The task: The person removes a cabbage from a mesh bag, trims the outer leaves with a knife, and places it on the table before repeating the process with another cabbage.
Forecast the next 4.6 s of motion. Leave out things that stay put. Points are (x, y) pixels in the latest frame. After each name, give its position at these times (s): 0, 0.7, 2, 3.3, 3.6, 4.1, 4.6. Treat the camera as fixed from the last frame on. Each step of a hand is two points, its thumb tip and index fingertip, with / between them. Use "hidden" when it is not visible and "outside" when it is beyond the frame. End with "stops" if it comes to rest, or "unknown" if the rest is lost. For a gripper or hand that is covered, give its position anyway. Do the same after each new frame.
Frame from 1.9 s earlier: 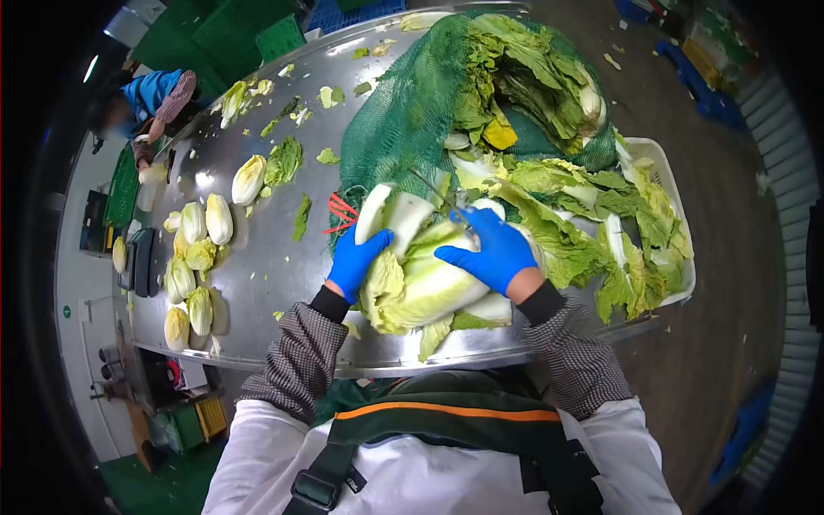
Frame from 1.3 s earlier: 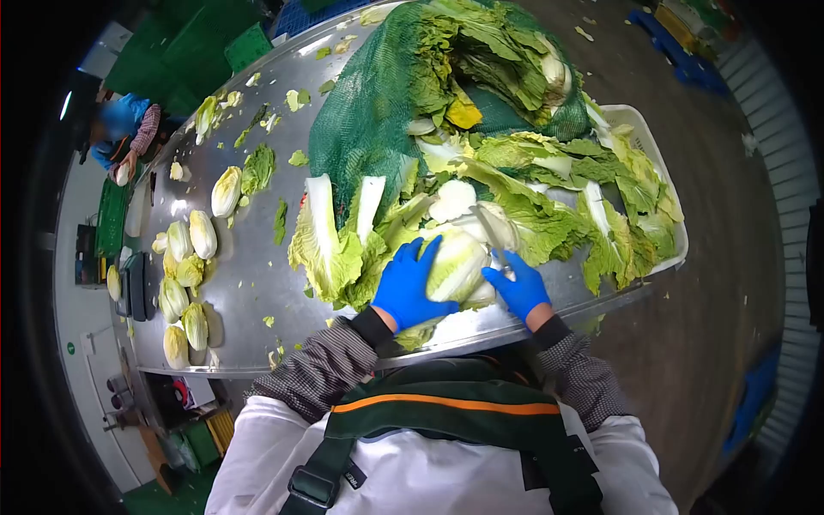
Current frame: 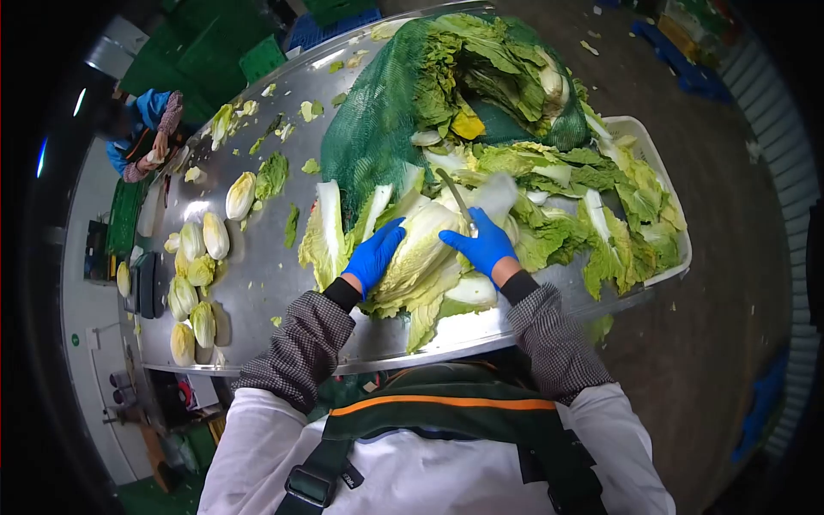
curved knife: (457, 202) (466, 218) (438, 208) (410, 213) (411, 226) (442, 197) (417, 205)
napa cabbage: (418, 251) (423, 253) (369, 277) (380, 272) (394, 279) (389, 276) (403, 259)
left hand: (401, 234)/(400, 220) (414, 228)/(412, 220) (336, 249)/(372, 243) (335, 233)/(379, 220) (383, 253)/(398, 228) (359, 250)/(392, 246) (394, 254)/(395, 217)
right hand: (443, 234)/(465, 210) (446, 249)/(464, 237) (441, 225)/(443, 201) (396, 265)/(425, 215) (394, 262)/(415, 215) (459, 233)/(458, 202) (420, 264)/(435, 230)

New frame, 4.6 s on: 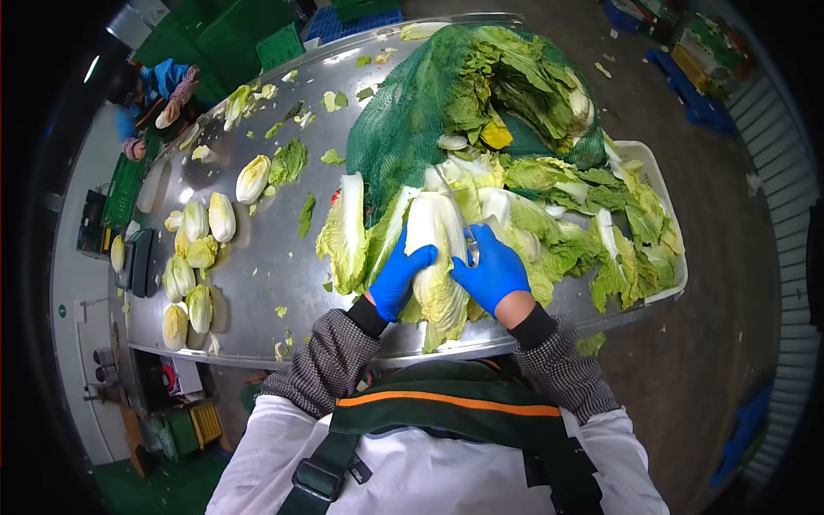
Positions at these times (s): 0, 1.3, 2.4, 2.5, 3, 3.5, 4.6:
curved knife: (456, 206) (495, 199) (437, 215) (435, 217) (477, 208) (413, 203) (365, 279)
napa cabbage: (436, 257) (415, 270) (417, 279) (420, 277) (404, 279) (399, 276) (212, 267)
pile of loose cabbage leaves: (538, 225) (538, 225) (538, 225) (538, 225) (538, 225) (538, 225) (472, 238)
left hand: (432, 251)/(429, 216) (381, 240)/(424, 236) (404, 248)/(420, 230) (414, 254)/(420, 221) (357, 220)/(426, 219) (360, 246)/(383, 234) (406, 197)/(412, 161)
right hand: (454, 263)/(469, 232) (482, 245)/(505, 214) (430, 276)/(445, 233) (433, 276)/(447, 233) (465, 251)/(488, 206) (407, 264)/(414, 237) (388, 306)/(382, 265)

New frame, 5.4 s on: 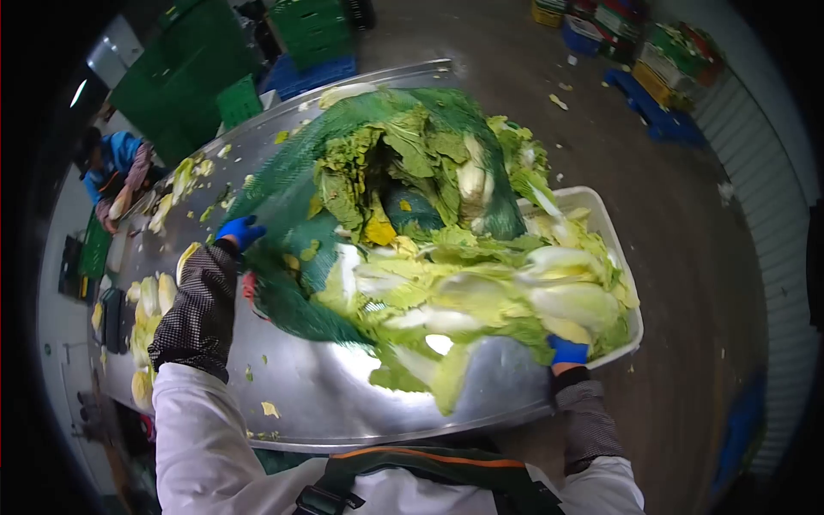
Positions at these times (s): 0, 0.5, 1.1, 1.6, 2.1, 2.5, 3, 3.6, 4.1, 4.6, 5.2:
curved knife: (485, 301) (591, 250) (568, 270) (388, 327) (401, 343) (393, 342) (377, 345) (383, 337) (452, 324) (376, 336) (428, 354)
napa cabbage: (406, 152) (399, 147) (338, 212) (330, 348) (351, 362) (358, 357) (352, 361) (363, 372) (372, 352) (368, 371) (381, 363)
pile of loose cabbage leaves: (476, 303) (449, 308) stops
left hand: (262, 230)/(254, 219) (383, 156)/(322, 126) (298, 234)/(291, 196) (289, 373)/(260, 323) (346, 394)/(345, 358) (347, 382)/(331, 349) (320, 368)/(319, 353) (295, 330)/(300, 317) (351, 361)/(336, 330) (350, 363)/(344, 348) (384, 376)/(363, 341)
right hand: (548, 335)/(549, 325) (582, 279)/(591, 265) (550, 311)/(572, 273) (382, 359)/(392, 344) (411, 372)/(413, 362) (403, 360)/(405, 354) (395, 369)/(404, 362) (372, 384)/(395, 365) (414, 383)/(428, 364) (366, 373)/(390, 345) (404, 392)/(419, 374)

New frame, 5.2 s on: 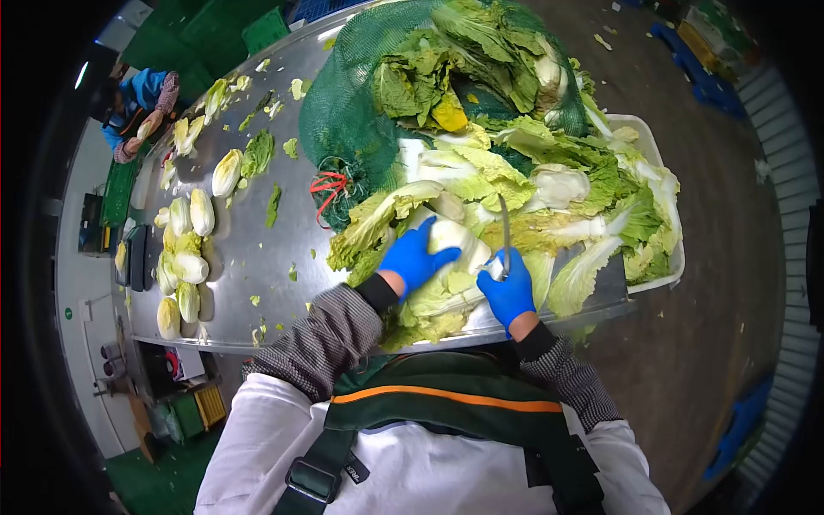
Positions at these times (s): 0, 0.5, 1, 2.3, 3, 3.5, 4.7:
curved knife: (506, 232) (526, 233) (422, 172) (426, 194) (421, 197) (450, 190) (557, 161)
napa cabbage: (440, 257) (406, 234) (410, 233) (411, 244) (430, 235) (436, 243) (387, 213)
left hand: (458, 256)/(432, 221) (392, 221)/(411, 210) (378, 231)/(388, 193) (359, 221)/(394, 212) (391, 216)/(407, 199) (418, 228)/(416, 204) (329, 195)/(365, 178)
right hand: (479, 273)/(494, 256) (508, 250)/(525, 229) (420, 224)/(433, 182) (415, 249)/(432, 212) (428, 252)/(445, 195) (443, 246)/(449, 204) (513, 221)/(518, 207)

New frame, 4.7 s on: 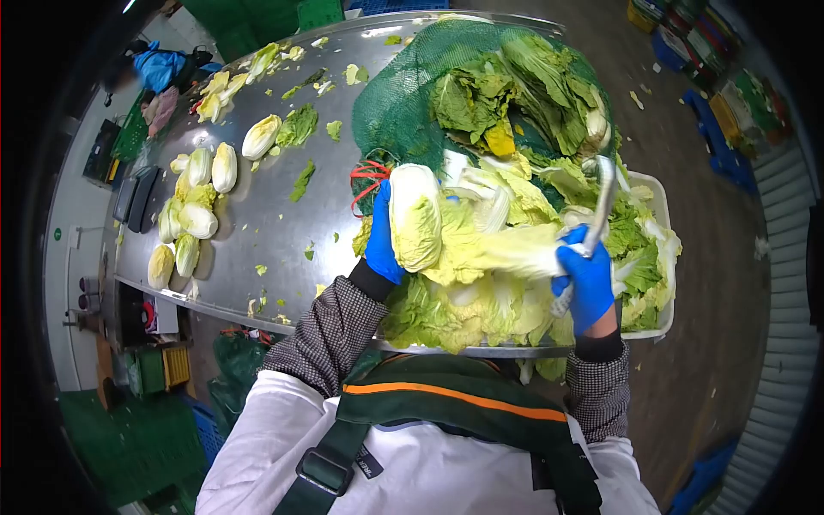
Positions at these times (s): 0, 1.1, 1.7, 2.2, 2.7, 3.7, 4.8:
curved knife: (603, 206) (504, 208) (415, 231) (385, 302) (441, 273) (553, 212) (494, 190)
napa cabbage: (415, 216) (404, 260) (376, 304) (247, 168) stops
napa cabbage: (474, 103) (474, 103) (474, 103) (474, 103) (474, 103) (436, 102) (420, 208)
green mesh bag: (408, 93) (408, 93) (408, 93) (408, 93) (406, 98) (440, 94) (440, 94)
left hand: (385, 183)/(423, 177) (356, 222)/(410, 231) (359, 268)/(382, 274) (294, 158)/(310, 148) (358, 128)/(347, 106) (419, 84)/(414, 75) (414, 246)/(389, 177)
right hand: (557, 248)/(561, 237) (496, 244)/(506, 224) (401, 277)/(412, 267) (401, 331)/(407, 281) (527, 322)/(535, 288) (544, 228)/(547, 211) (497, 227)/(491, 215)

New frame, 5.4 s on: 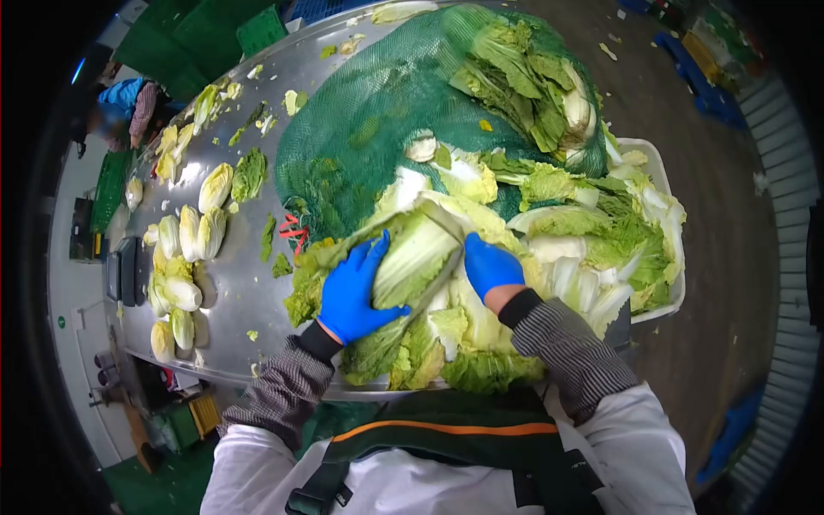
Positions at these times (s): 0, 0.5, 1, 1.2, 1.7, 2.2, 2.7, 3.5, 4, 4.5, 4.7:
curved knife: (449, 224) (458, 233) (468, 245) (480, 268) (511, 294) (470, 236) (484, 272) (465, 252) (481, 271) (427, 259) (413, 266)
napa cabbage: (406, 277) (400, 318) (411, 350) (412, 357) (412, 357) (415, 331) (434, 329) (410, 357) (444, 362) (381, 455) (361, 444)
left hand: (405, 307)/(385, 231) (398, 345)/(379, 296) (357, 274)/(326, 235) (310, 258)/(269, 221) (357, 288)/(332, 232) (402, 290)/(393, 261) (450, 295)/(409, 233) (420, 316)/(401, 266) (462, 318)/(426, 242) (388, 325)/(363, 248) (393, 343)/(351, 262)
right hand: (475, 253)/(474, 247) (475, 245)/(476, 242) (455, 298)/(480, 275) (459, 319)/(480, 299) (488, 337)/(501, 323) (454, 275)/(479, 241) (476, 328)/(488, 296) (455, 306)/(466, 273) (465, 321)/(468, 290) (427, 335)/(454, 262) (425, 326)/(440, 263)

